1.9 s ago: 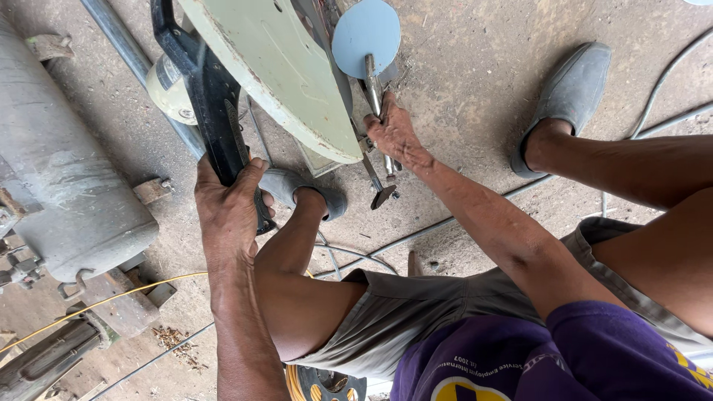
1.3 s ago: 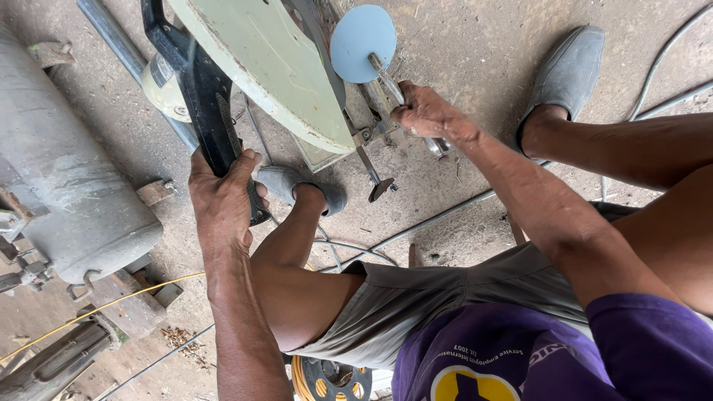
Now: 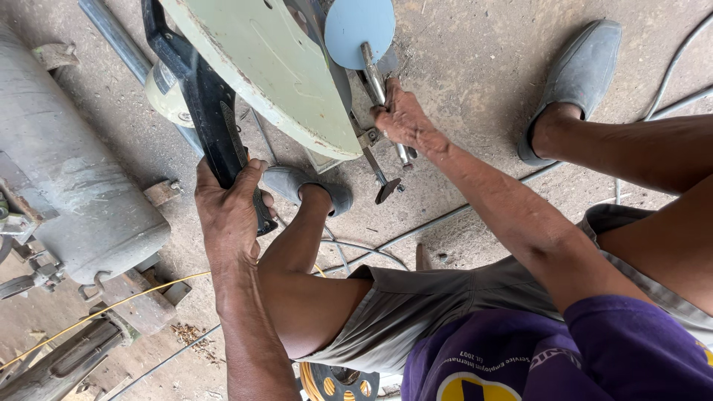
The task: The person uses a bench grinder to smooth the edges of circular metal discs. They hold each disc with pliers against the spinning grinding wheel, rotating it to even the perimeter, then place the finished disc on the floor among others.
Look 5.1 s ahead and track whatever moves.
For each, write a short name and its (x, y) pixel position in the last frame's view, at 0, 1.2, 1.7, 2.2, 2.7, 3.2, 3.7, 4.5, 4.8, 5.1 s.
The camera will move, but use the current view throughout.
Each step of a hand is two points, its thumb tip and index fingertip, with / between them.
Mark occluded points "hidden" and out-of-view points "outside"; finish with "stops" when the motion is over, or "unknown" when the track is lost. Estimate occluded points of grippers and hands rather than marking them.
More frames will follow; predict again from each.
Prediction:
light blue metal disc: (360, 31) (366, 43) (381, 46) (360, 30) (368, 46) (371, 58) (362, 38) (374, 31) (386, 7) (378, 23)
silver locking pliers: (383, 102) (416, 98) (447, 49) (411, 56) (429, 55) (437, 46) (427, 34) (437, 48) (432, 43) (406, 88)
right hand: (380, 116)/(382, 98) (408, 117)/(409, 102) (448, 68)/(447, 58) (415, 66)/(417, 54) (435, 71)/(426, 49) (444, 63)/(434, 41) (427, 50)/(419, 30) (433, 59)/(436, 48) (412, 69)/(424, 23) (391, 97)/(393, 83)

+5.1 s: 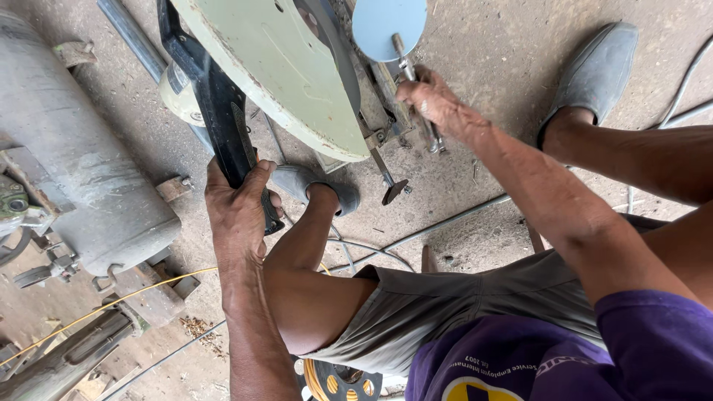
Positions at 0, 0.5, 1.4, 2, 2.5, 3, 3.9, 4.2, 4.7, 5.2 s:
light blue metal disc: (389, 23) (373, 35) (372, 32) (376, 40) (392, 42) (364, 66) (384, 57) (374, 70) (367, 89) (393, 52)
silver locking pliers: (416, 89) (414, 98) (410, 98) (441, 72) (462, 73) (405, 120) (412, 117) (399, 126) (418, 138) (438, 128)
right hand: (400, 98)/(403, 84) (400, 106)/(402, 98) (399, 102)/(393, 89) (431, 92)/(430, 87) (448, 98)/(448, 79) (402, 144)/(411, 115) (400, 103)/(404, 102) (391, 115)/(396, 120) (406, 150)/(408, 132) (421, 135)/(418, 121)

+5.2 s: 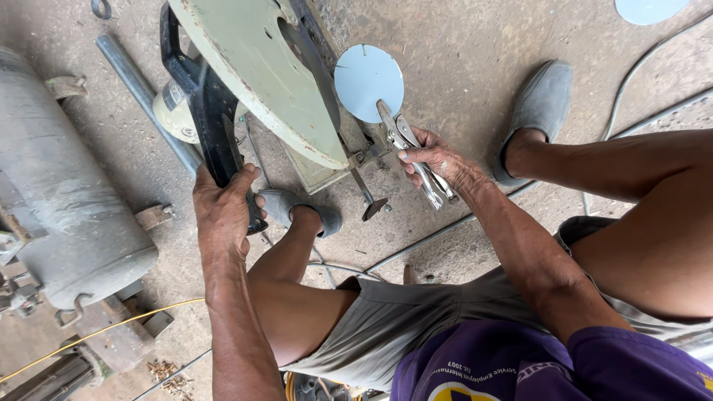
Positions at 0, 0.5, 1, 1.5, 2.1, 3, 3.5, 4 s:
light blue metal disc: (369, 84) (357, 104) (347, 109) (349, 106) (378, 97) (335, 77) (377, 80) (350, 66)
silver locking pliers: (412, 150) (399, 162) (370, 163) (368, 158) (400, 150) (369, 133) (402, 143) (363, 126)
right hand: (397, 156)/(394, 145) (382, 171)/(380, 143) (362, 156)/(362, 151) (362, 151)/(360, 156) (395, 165)/(398, 134) (383, 159)/(370, 107) (397, 160)/(396, 117) (359, 143)/(365, 102)

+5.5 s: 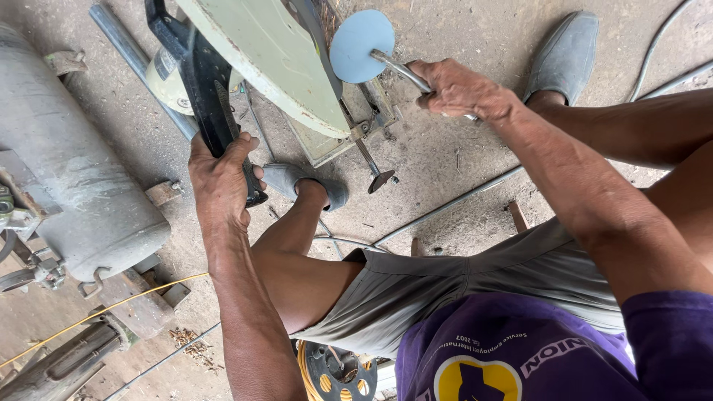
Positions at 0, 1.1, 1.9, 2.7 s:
light blue metal disc: (362, 47) (364, 56) (361, 13) (400, 21)
silver locking pliers: (421, 84) (430, 61) (400, 73) (471, 45)
left hand: (250, 136)/(234, 128) (248, 139)/(232, 133) (252, 138)/(235, 132) (267, 124)/(248, 119)
right hand: (420, 103)/(408, 86) (441, 76)/(417, 60) (391, 89)/(388, 77) (455, 69)/(448, 55)

